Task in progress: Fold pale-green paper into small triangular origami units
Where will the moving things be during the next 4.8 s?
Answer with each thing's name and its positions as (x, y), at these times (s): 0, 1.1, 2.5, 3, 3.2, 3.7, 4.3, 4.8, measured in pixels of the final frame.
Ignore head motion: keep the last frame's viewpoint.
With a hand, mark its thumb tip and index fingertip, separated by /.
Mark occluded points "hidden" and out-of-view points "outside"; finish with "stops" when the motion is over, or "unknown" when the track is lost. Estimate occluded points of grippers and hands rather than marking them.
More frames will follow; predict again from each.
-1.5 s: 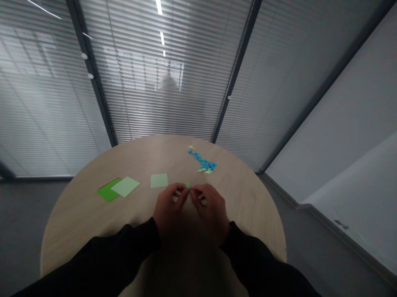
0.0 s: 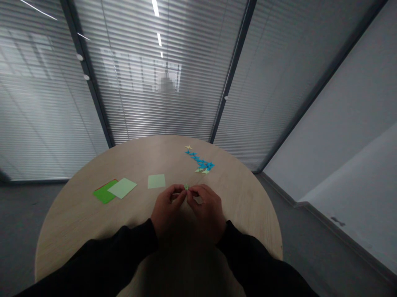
folded pale-green paper: (187, 188) (187, 189) (188, 192) (187, 195) (187, 193) (186, 195) stops

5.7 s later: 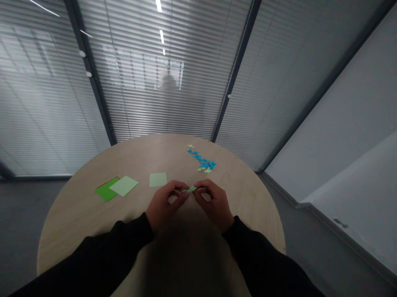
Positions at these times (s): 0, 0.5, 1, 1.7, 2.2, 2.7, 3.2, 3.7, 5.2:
folded pale-green paper: (191, 189) (189, 190) (190, 190) (185, 201) (186, 202) (186, 202) (186, 203) (187, 201) (187, 185)
left hand: (188, 195)/(188, 190) (187, 190)/(183, 188) (189, 191)/(188, 194) (180, 203)/(183, 198) (181, 205)/(184, 205) (183, 204)/(182, 205) (184, 203)/(181, 204) (182, 202)/(179, 196) (188, 190)/(187, 192)
right hand: (195, 192)/(195, 188) (190, 195)/(190, 191) (194, 193)/(190, 194) (192, 206)/(187, 206) (189, 208)/(188, 207) (188, 206)/(191, 209) (188, 204)/(189, 208) (192, 203)/(194, 201) (191, 191)/(190, 189)

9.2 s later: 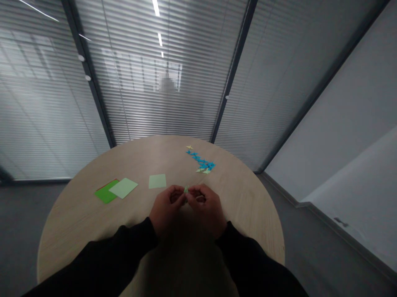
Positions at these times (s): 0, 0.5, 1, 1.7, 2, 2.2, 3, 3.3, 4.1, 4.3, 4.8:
right hand: (188, 195)/(189, 191) (190, 192)/(191, 195) (190, 193)/(191, 192) (189, 193)/(189, 195) (190, 191)/(191, 192) (189, 192)/(190, 196) (189, 194)/(192, 187) (184, 207)/(185, 197) (188, 200)/(186, 199) (187, 201)/(183, 201) (188, 201)/(186, 203)

